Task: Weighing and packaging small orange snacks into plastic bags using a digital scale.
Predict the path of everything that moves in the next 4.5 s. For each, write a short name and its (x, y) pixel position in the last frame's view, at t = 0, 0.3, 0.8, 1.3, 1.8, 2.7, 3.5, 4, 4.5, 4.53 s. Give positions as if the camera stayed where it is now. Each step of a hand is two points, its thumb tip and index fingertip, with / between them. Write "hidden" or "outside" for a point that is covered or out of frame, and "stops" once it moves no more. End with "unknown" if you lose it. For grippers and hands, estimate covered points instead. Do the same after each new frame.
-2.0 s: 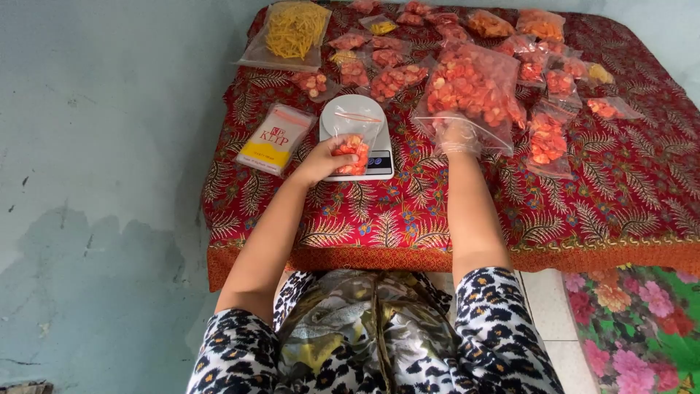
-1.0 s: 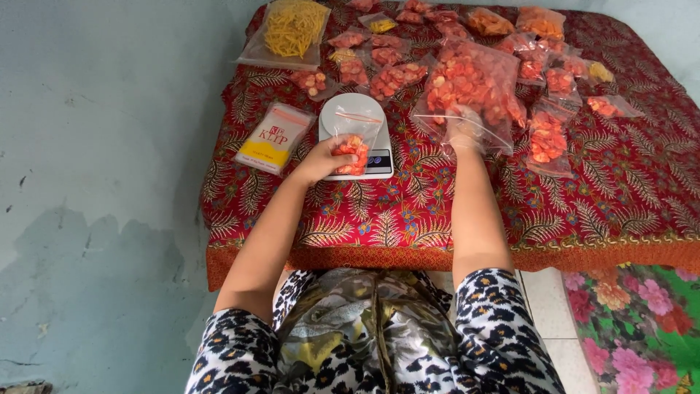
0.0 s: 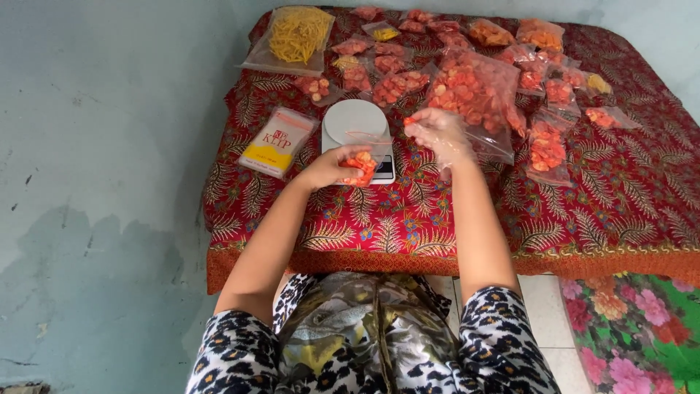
small zip bag of orange snacks: (363, 160) (364, 162) (361, 159) (349, 142) (344, 140) (351, 149) (361, 168) (363, 165) (323, 126) (322, 126)
orange snack piece: (409, 121) (366, 120) hidden hidden hidden hidden hidden hidden hidden hidden
left hand: (363, 179)/(371, 150) (363, 179)/(370, 149) (363, 174)/(367, 148) (355, 148)/(354, 143) (353, 152)/(350, 136) (361, 161)/(359, 144) (367, 190)/(374, 161) (367, 186)/(375, 157) (332, 132)/(325, 127) (331, 130)/(323, 126)
right hand: (409, 125)/(410, 121) (372, 123)/(370, 116) (359, 127)/(360, 128) (410, 102)/(411, 123) (460, 148)/(465, 145) (446, 128)/(459, 134) (410, 132)/(410, 126) (386, 127)/(383, 123) (362, 144)/(366, 113) (361, 149)/(365, 115)

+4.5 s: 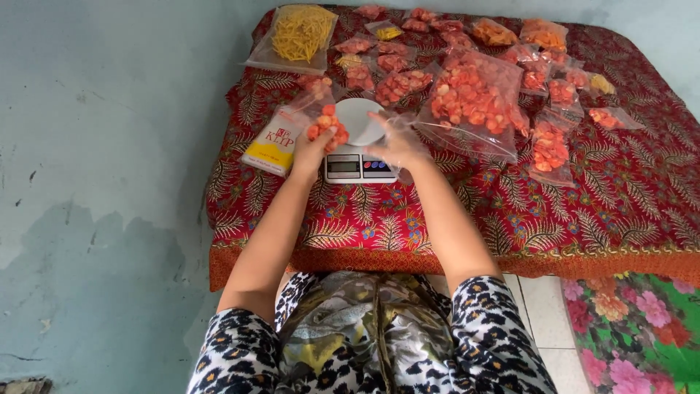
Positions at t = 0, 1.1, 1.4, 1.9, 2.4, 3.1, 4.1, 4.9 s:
small zip bag of orange snacks: (325, 123) (329, 125) (332, 125) (344, 123) (345, 124) (359, 113) stops
left hand: (334, 127)/(326, 123) (344, 132)/(331, 128) (344, 132)/(332, 125) (352, 145)/(342, 130) (349, 142)/(340, 126) (319, 121)/(311, 116) (318, 119)/(316, 118) (321, 117)/(318, 116)
right hand: (364, 146)/(369, 111) (364, 162)/(374, 116) (374, 127)/(373, 106) (358, 144)/(361, 128) (357, 143)/(355, 133) (389, 125)/(380, 106) (369, 126)/(375, 102) (460, 140)/(463, 139)

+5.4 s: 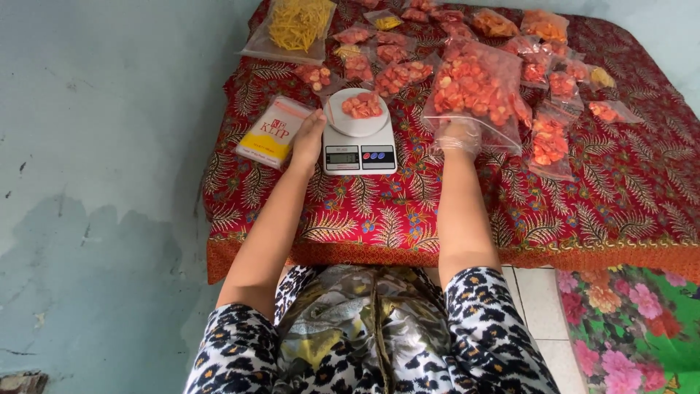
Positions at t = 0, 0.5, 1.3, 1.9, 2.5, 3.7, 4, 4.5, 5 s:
left hand: (321, 113)/(318, 110) (345, 136)/(347, 123) (332, 142)/(345, 122) (339, 144)/(350, 126) (331, 139)/(347, 126) (334, 135)/(340, 118) stops
right hand: (439, 125)/(447, 126) (442, 126)/(448, 128) (356, 141)/(359, 139) (358, 127)/(364, 124) (367, 120)/(371, 125) (536, 93)/(504, 112) (524, 88)/(498, 113) (452, 136)/(455, 138) (450, 124)/(453, 119)

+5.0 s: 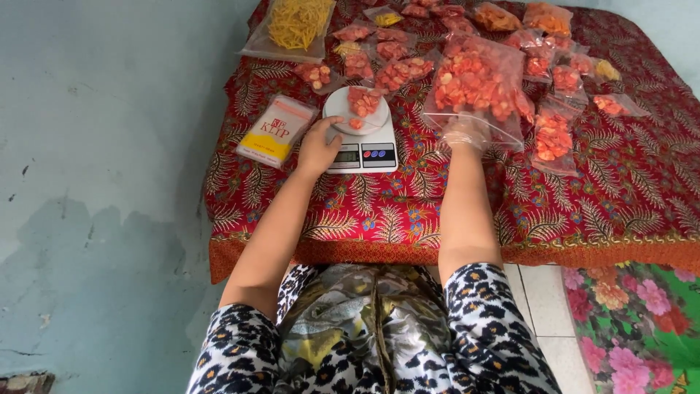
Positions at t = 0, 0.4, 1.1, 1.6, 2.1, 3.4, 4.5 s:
left hand: (339, 136)/(343, 119) (344, 143)/(350, 132) (349, 150)/(357, 127) (349, 157)/(361, 137) (349, 155)/(360, 137) (330, 135)/(313, 99) (336, 137)/(329, 104)
right hand: (454, 121)/(458, 116) (451, 116)/(458, 119) (408, 130)/(412, 124) (377, 125)/(379, 126) (375, 130)/(376, 130) (347, 148)/(364, 108) (368, 116)/(365, 102)

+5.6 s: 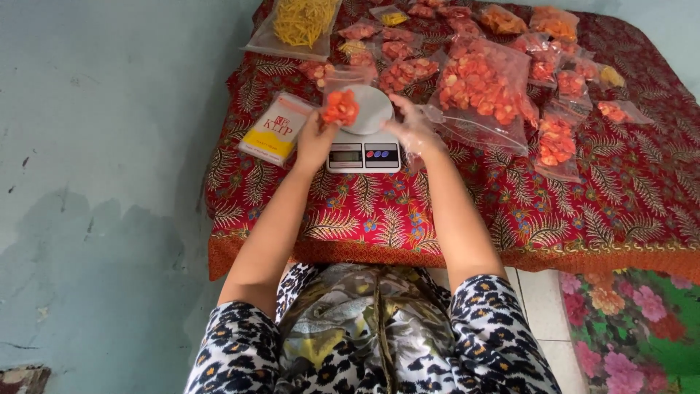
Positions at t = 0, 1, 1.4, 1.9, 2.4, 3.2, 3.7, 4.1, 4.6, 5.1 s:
small zip bag of orange snacks: (343, 103) (345, 107) (356, 113) (360, 119) (361, 121) (364, 124) (365, 129) (366, 133) (373, 138) (372, 141)
left hand: (340, 120)/(335, 111) (342, 125)/(337, 118) (350, 131)/(345, 119) (354, 137)/(350, 124) (354, 140)/(352, 126) (355, 142)/(353, 130) (357, 146)/(355, 134) (356, 149)/(355, 135) (353, 130)/(341, 105) (405, 234)/(373, 248)
right hand: (376, 122)/(391, 97) (367, 154)/(385, 107) (388, 104)/(386, 99) (388, 111)/(387, 110) (389, 109)/(388, 108) (391, 108)/(391, 105) (388, 110)/(388, 105) (388, 108)/(386, 103) (393, 108)/(391, 104) (405, 97)/(402, 106)

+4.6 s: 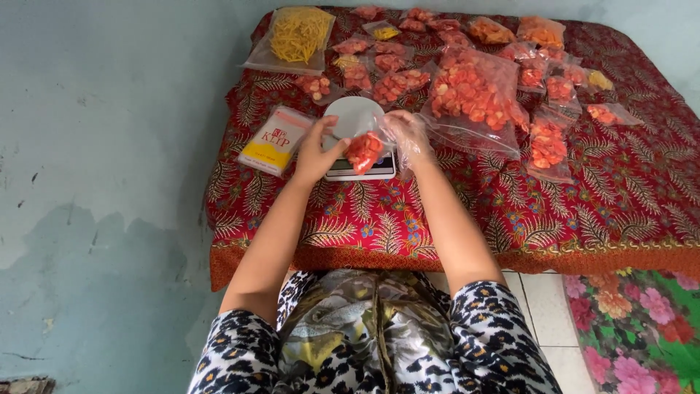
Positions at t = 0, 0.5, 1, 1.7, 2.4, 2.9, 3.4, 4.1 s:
small zip bag of orange snacks: (369, 148) (372, 149) (364, 154) (364, 147) (374, 124) (418, 90) (448, 43) (489, 21)
left hand: (349, 140)/(336, 118) (397, 236)/(366, 250) (414, 362)/(397, 343) (441, 331)/(441, 331) (286, 119)/(256, 88) (230, 91)/(218, 113) (341, 96)/(260, 40) (609, 288)/(664, 238)
right hand: (386, 118)/(385, 114) (398, 107)/(395, 116) (373, 140)/(386, 137) (380, 131)/(379, 129) (378, 112)/(379, 118) (424, 78)/(427, 79) (460, 57)/(456, 68) (470, 32)/(463, 35)

